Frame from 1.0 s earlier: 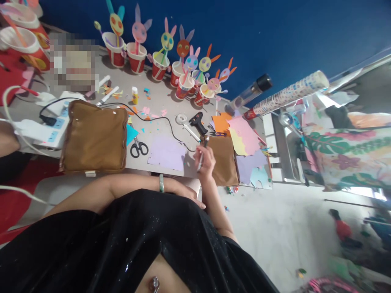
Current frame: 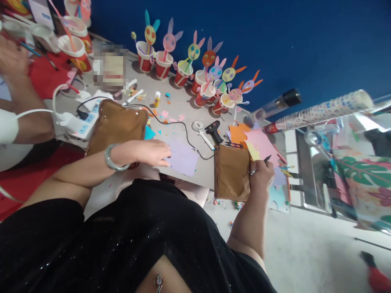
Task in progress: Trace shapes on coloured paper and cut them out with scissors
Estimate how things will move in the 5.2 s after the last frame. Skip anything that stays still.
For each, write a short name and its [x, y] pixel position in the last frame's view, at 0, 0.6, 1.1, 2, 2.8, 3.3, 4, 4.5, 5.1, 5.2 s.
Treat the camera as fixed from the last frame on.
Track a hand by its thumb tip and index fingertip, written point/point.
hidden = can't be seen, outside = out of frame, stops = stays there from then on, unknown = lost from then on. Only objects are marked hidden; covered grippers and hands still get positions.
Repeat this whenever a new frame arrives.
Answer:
clear pen with black grip: [261, 165] [222, 146] [203, 155] [191, 150] [198, 134] [184, 130] stops
yellow paper scrap: [254, 152] [216, 125] [188, 136] [181, 139] [178, 135] [174, 136] stops
small orange-red paper template: [181, 117] [181, 117] hidden hidden hidden [177, 127] [176, 125] stops
right hand: [253, 163]/[252, 165] [217, 145]/[213, 143] [201, 154]/[196, 150] [191, 151]/[185, 150] [191, 132]/[186, 131] [176, 130]/[174, 126] stops

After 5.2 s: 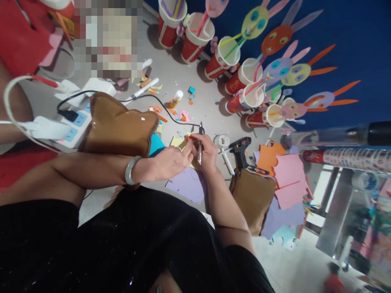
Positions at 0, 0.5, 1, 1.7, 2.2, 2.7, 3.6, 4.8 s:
clear pen with black grip: [200, 144] [208, 146] [208, 148] [207, 147] stops
left hand: [181, 156]/[186, 151] [180, 155]/[178, 157] [182, 153]/[181, 158] [183, 152]/[182, 158] [182, 153]/[183, 158] [184, 152]/[183, 157] [184, 151]/[185, 154] [183, 150]/[182, 156]
right hand: [189, 142]/[189, 136] [203, 143]/[198, 137] [196, 145]/[199, 141] [194, 145]/[200, 139] [194, 144]/[200, 138] [192, 144]/[198, 140] [191, 145]/[199, 136] [193, 145]/[199, 139]

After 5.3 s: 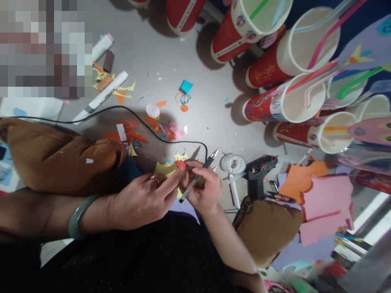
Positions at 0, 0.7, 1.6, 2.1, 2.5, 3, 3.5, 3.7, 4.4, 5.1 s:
clear pen with black grip: [199, 177] [208, 183] [207, 150] [191, 138] [192, 138] [203, 148] [213, 161] [215, 168] [191, 193] [176, 182]
left hand: [165, 188]/[166, 190] [169, 182]/[168, 184] [168, 185]/[175, 176] [167, 186]/[173, 179] [166, 187]/[172, 181] [165, 187]/[174, 178] [164, 186]/[175, 176] [164, 184]/[182, 172] [163, 173]/[177, 160] [161, 174]/[178, 163]
right hand: [184, 174]/[191, 169] [196, 172]/[199, 168] [185, 151]/[189, 150] [177, 149]/[177, 151] [178, 150]/[177, 152] [183, 151]/[187, 151] [191, 157]/[194, 157] [192, 161]/[196, 163] [180, 182]/[181, 179] [173, 175]/[170, 174]

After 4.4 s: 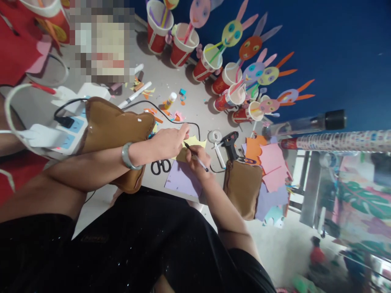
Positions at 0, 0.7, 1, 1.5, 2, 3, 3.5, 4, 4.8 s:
clear pen with black grip: [196, 157] [184, 154] [184, 154] [189, 155] [201, 150] [190, 155] [187, 155] [218, 136] [196, 113]
left hand: [179, 140]/[185, 134] [177, 141]/[186, 135] [178, 141]/[186, 134] [176, 141]/[185, 135] [176, 140]/[184, 135] [176, 141]/[186, 134] [177, 141]/[186, 135] [178, 146]/[187, 142] [180, 151]/[184, 150]
right hand: [188, 151]/[188, 149] [182, 148]/[179, 150] [182, 148]/[180, 151] [186, 152]/[183, 152] [192, 144]/[193, 145] [184, 151]/[182, 148] [184, 152]/[181, 150] [204, 131]/[207, 134] [186, 124]/[187, 127]

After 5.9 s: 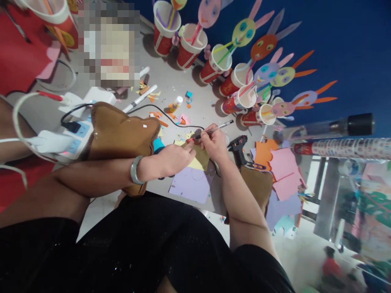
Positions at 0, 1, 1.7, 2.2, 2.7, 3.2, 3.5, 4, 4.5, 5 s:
clear pen with black grip: [214, 130] [203, 142] [209, 145] [208, 145] [209, 146] [209, 146] [208, 146] [209, 145] [211, 146] [212, 149]
small orange-red paper template: [190, 141] hidden [197, 143] stops
left hand: [183, 154]/[188, 152] [187, 147]/[190, 146] [184, 158]/[188, 161] [183, 157]/[187, 162] [184, 157]/[189, 161] [186, 155]/[190, 157] [185, 156]/[190, 157] [184, 155]/[192, 154] [185, 155]/[193, 153] [189, 157]/[193, 157]
right hand: [199, 132]/[203, 134] [192, 143]/[194, 136] [195, 146]/[200, 138] [194, 146]/[198, 139] [194, 145]/[199, 140] [194, 145]/[199, 139] [195, 145]/[199, 139] [196, 146]/[199, 139] [195, 146]/[202, 138] [197, 149]/[204, 139]

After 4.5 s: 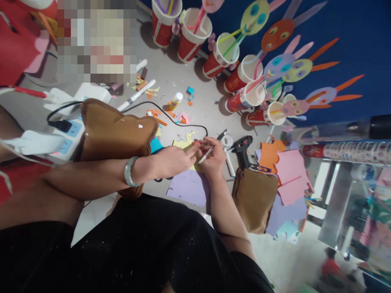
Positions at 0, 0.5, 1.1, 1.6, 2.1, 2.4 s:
clear pen with black grip: [212, 147] [213, 150] [214, 150] [213, 150] [215, 150] [233, 153]
right hand: [195, 147]/[203, 138] [197, 150]/[205, 139] [197, 151]/[206, 140] [197, 150]/[205, 140] [201, 150]/[206, 139] [226, 147]/[223, 134]

